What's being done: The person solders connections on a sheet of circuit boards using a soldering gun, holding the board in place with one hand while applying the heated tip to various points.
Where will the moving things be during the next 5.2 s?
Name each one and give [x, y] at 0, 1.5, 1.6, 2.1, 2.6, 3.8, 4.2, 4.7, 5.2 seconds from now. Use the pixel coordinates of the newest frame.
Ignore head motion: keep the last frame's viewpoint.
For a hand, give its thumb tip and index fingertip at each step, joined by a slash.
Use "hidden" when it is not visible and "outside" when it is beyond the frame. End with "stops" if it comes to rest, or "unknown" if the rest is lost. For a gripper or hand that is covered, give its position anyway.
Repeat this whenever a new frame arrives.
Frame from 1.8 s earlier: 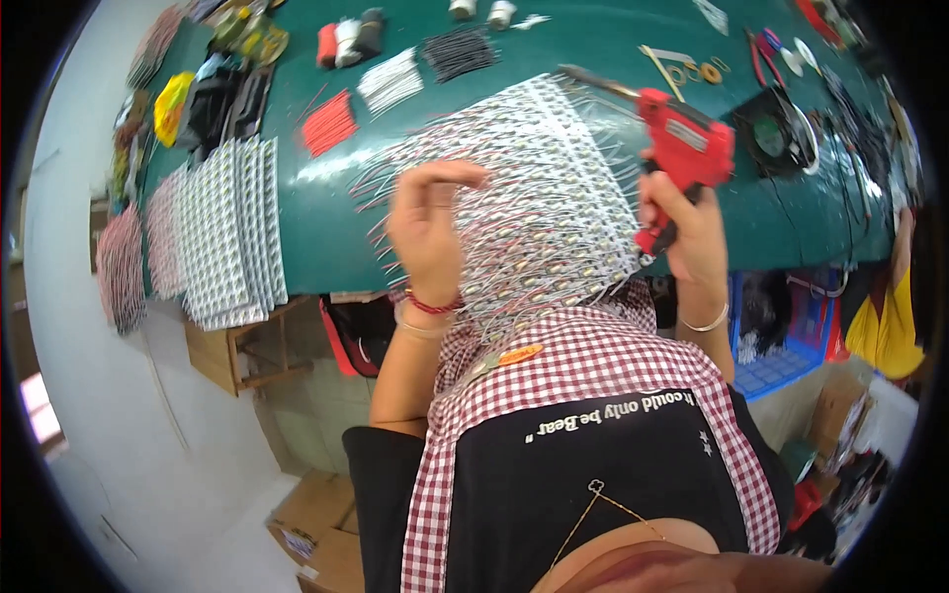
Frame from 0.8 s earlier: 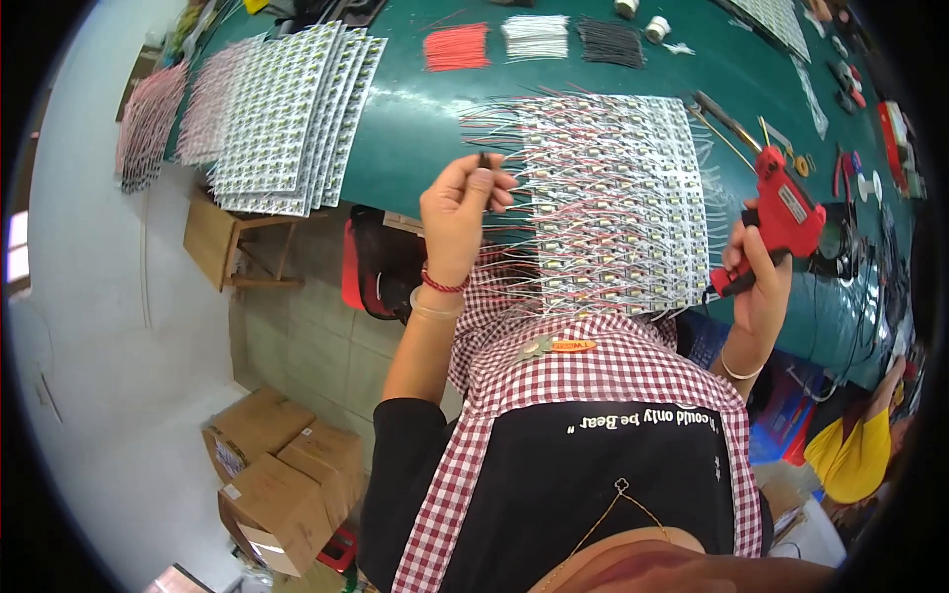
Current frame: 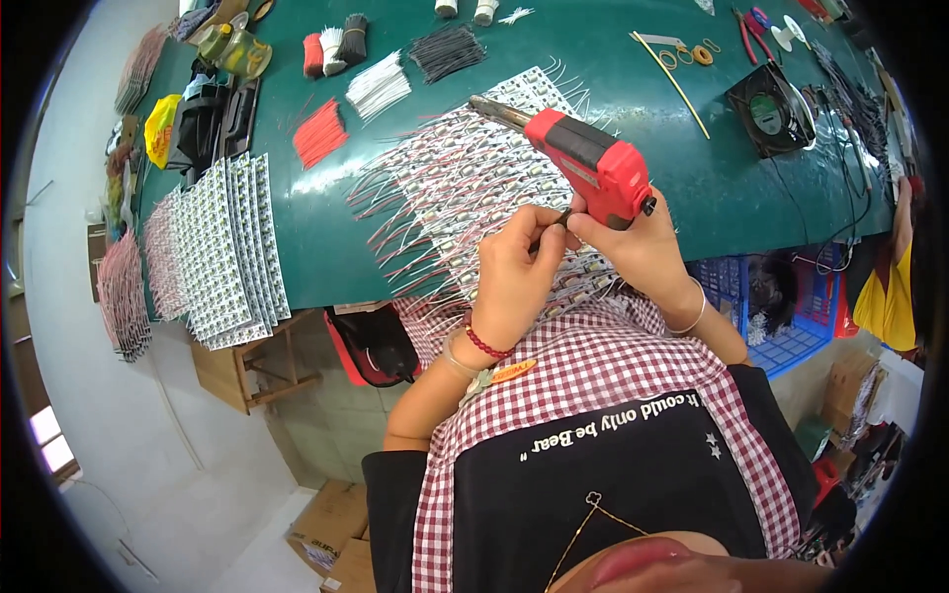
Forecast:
red soldering gun: [599, 170] [660, 113] [660, 116] [651, 124] [653, 129] [654, 125] [685, 113] [687, 135] [674, 146]
left hand: [557, 228]/[560, 225] [503, 100]/[519, 88] [504, 102]/[522, 89] [509, 99]/[525, 88] [513, 97]/[526, 85] [517, 95]/[529, 83] [517, 94]/[528, 83] [525, 107]/[544, 93] [523, 109]/[541, 95]
right hand: [571, 221]/[576, 192] [641, 137]/[633, 130] [637, 142]/[632, 135] [624, 150]/[631, 157] [629, 154]/[628, 148] [625, 152]/[632, 160] [657, 139]/[649, 128] [661, 161]/[656, 152] [649, 172]/[648, 168]

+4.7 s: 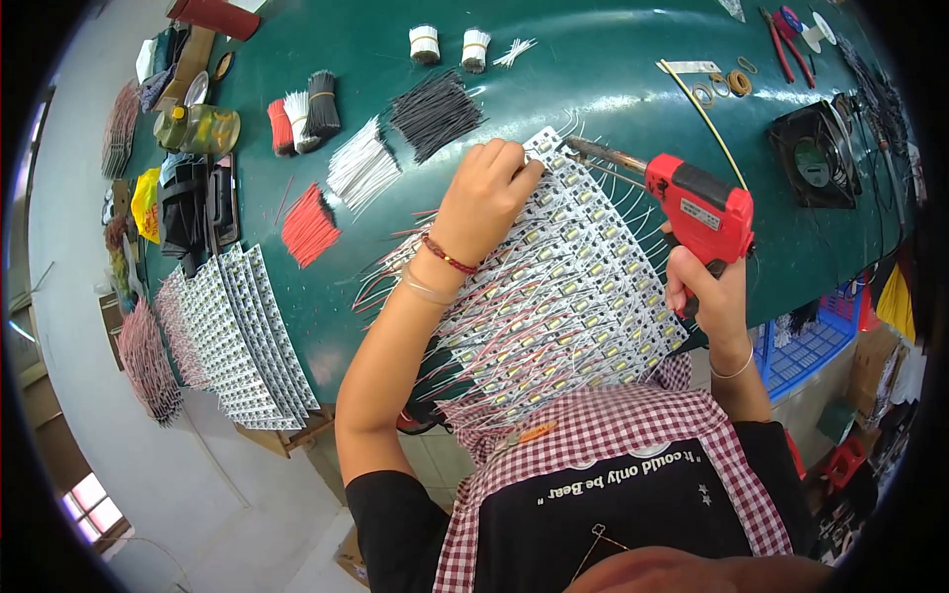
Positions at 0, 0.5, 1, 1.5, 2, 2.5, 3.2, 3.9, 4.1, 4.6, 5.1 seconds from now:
red soldering gun: [703, 213] [688, 221] [691, 222] [686, 222] [702, 218] [710, 236] [691, 251] [716, 262] [711, 271] [708, 278] [704, 280]
left hand: [522, 183]/[542, 167] [520, 184]/[539, 167] [523, 183]/[531, 172] [523, 182]/[530, 169] [522, 180]/[528, 169] [527, 189]/[545, 178] [530, 196]/[548, 182] [533, 207]/[557, 190] [535, 216]/[558, 201] [536, 218]/[565, 206] [538, 221]/[557, 205]
right hand: [674, 249]/[668, 232] [661, 256]/[659, 246] [659, 257]/[665, 252] [654, 259]/[660, 248] [670, 256]/[669, 252] [679, 271]/[674, 258] [661, 285]/[665, 285] [687, 291]/[678, 281] [681, 305]/[673, 288] [678, 307]/[677, 308] [674, 311]/[674, 309]

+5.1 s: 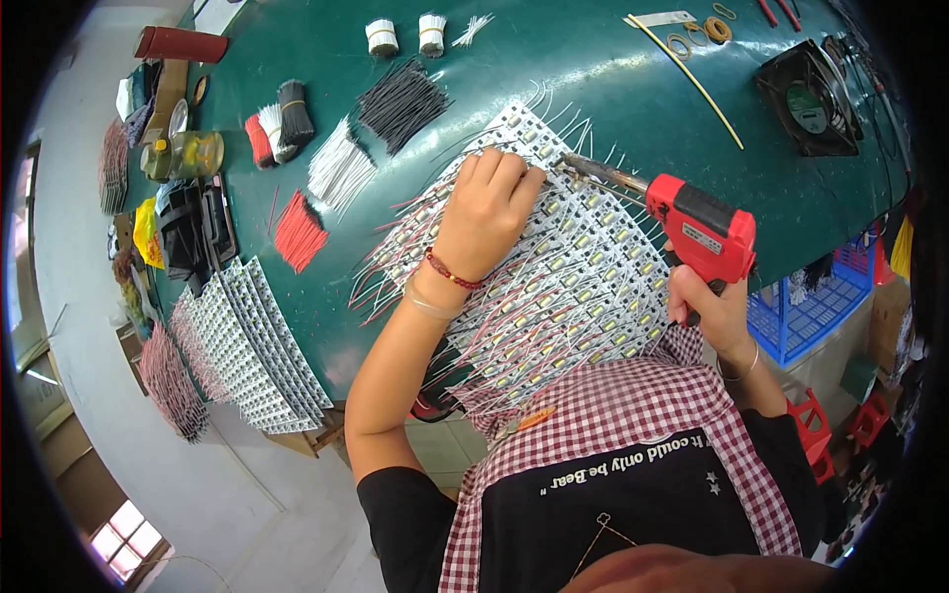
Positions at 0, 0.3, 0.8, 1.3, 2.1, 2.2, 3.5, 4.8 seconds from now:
red soldering gun: [701, 234] [697, 235] [710, 235] [702, 265] [714, 236] [706, 234] [697, 233] [732, 242]
left hand: [521, 193]/[538, 173] [530, 194]/[536, 176] [513, 198]/[533, 180] [625, 306]/[641, 287] [511, 196]/[536, 178] [517, 194]/[540, 176] unknown
right hand: [672, 270]/[673, 268] [669, 272]/[670, 267] [677, 270]/[677, 273] [639, 320]/[640, 275] [683, 271]/[686, 253] [676, 271]/[679, 253] [663, 271]/[667, 254] [698, 273]/[691, 239]

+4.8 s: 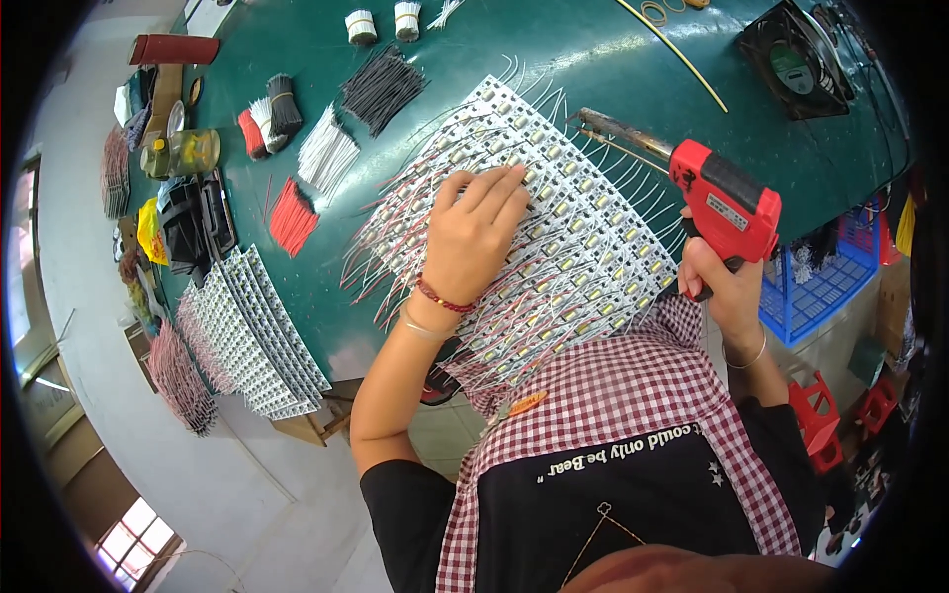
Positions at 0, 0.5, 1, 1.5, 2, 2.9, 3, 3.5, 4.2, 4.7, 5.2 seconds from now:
red soldering gun: [727, 206] [703, 219] [695, 227] [697, 232] [706, 229] [706, 251] [701, 251] [702, 249] [704, 252] [701, 252] [714, 248]
left hand: [512, 205]/[522, 192] [516, 179]/[533, 161] [515, 180]/[533, 161] unknown
right hand: [692, 240]/[683, 205] [671, 254]/[672, 255] [663, 263]/[665, 257] [659, 273]/[661, 250] [665, 265]/[667, 246] [677, 281]/[670, 256] [673, 283]/[666, 260] [672, 280]/[666, 259] [671, 283]/[665, 269] [672, 284]/[665, 266] [676, 284]/[676, 261]

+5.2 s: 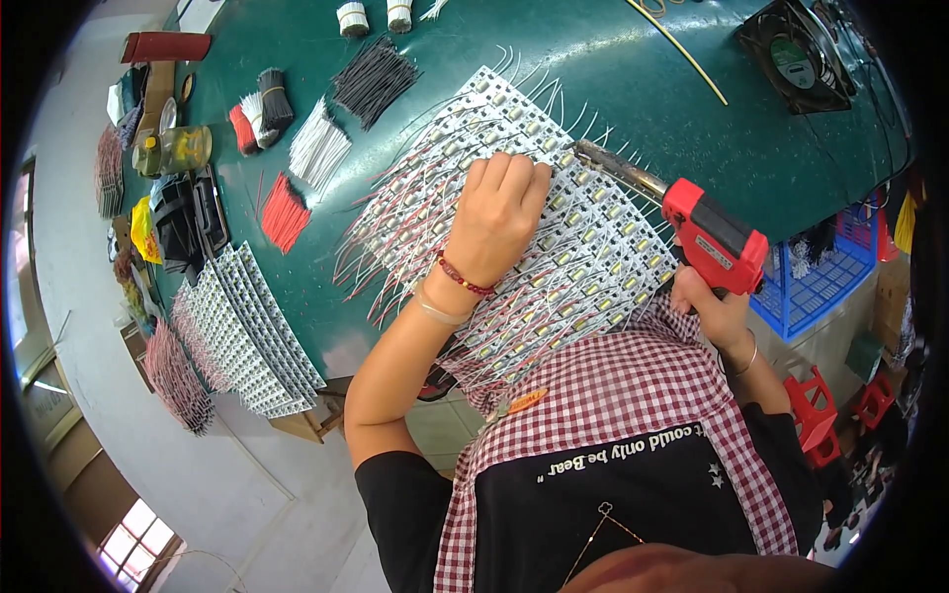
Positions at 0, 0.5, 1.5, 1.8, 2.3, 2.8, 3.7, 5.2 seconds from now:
red soldering gun: [715, 242] [725, 239] [699, 256] [734, 235] [704, 256] [707, 261] [710, 259] [708, 274]
small bunch of short black wires: hidden [537, 167] [639, 281] hidden hidden hidden hidden hidden
left hand: [534, 192]/[541, 171] [524, 176]/[531, 170] [626, 285]/[623, 280] [550, 211]/[558, 198] [536, 198]/[554, 181] [538, 199]/[555, 181] [537, 195]/[552, 180] [551, 208]/[561, 195]
right hand: [676, 278]/[676, 255] [689, 270]/[685, 239] [648, 285]/[649, 275] [688, 264]/[687, 221] [675, 277]/[674, 289] [671, 291]/[670, 278] [676, 286]/[673, 290] [672, 302]/[670, 297]

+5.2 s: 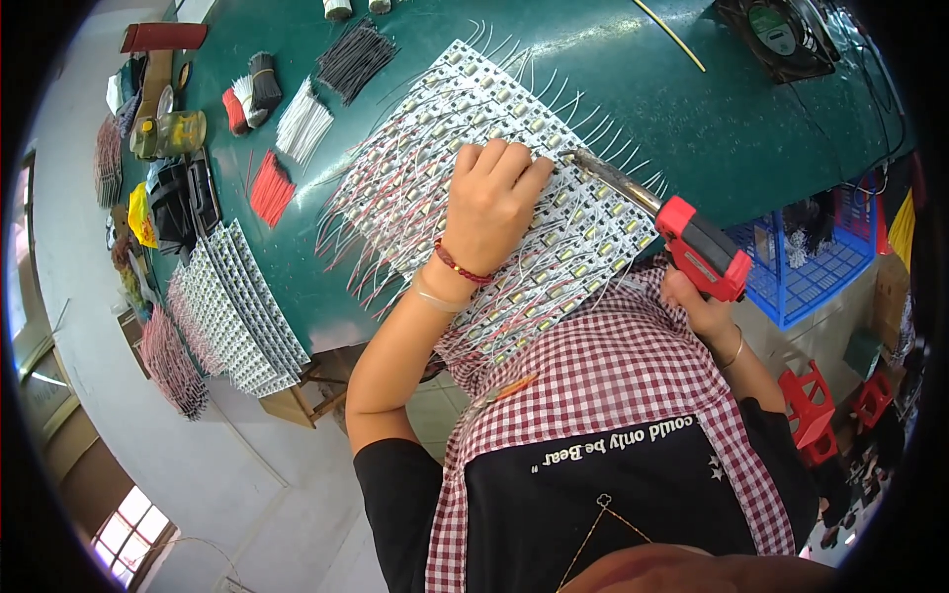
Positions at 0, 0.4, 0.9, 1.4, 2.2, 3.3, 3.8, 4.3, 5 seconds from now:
red soldering gun: [703, 252] [697, 255] [709, 256] [706, 273] [694, 275] [722, 267] [711, 283] [706, 288] [706, 291]
left hand: [534, 179]/[545, 165] [531, 177]/[550, 167] [529, 179]/[540, 165] [546, 201]/[556, 183] unknown
right hand: [665, 282]/[664, 276] [660, 283]/[659, 270] [670, 280]/[669, 277] [669, 299]/[668, 294] [661, 298]/[660, 290] [683, 289]/[679, 248] [672, 307]/[670, 302] stops

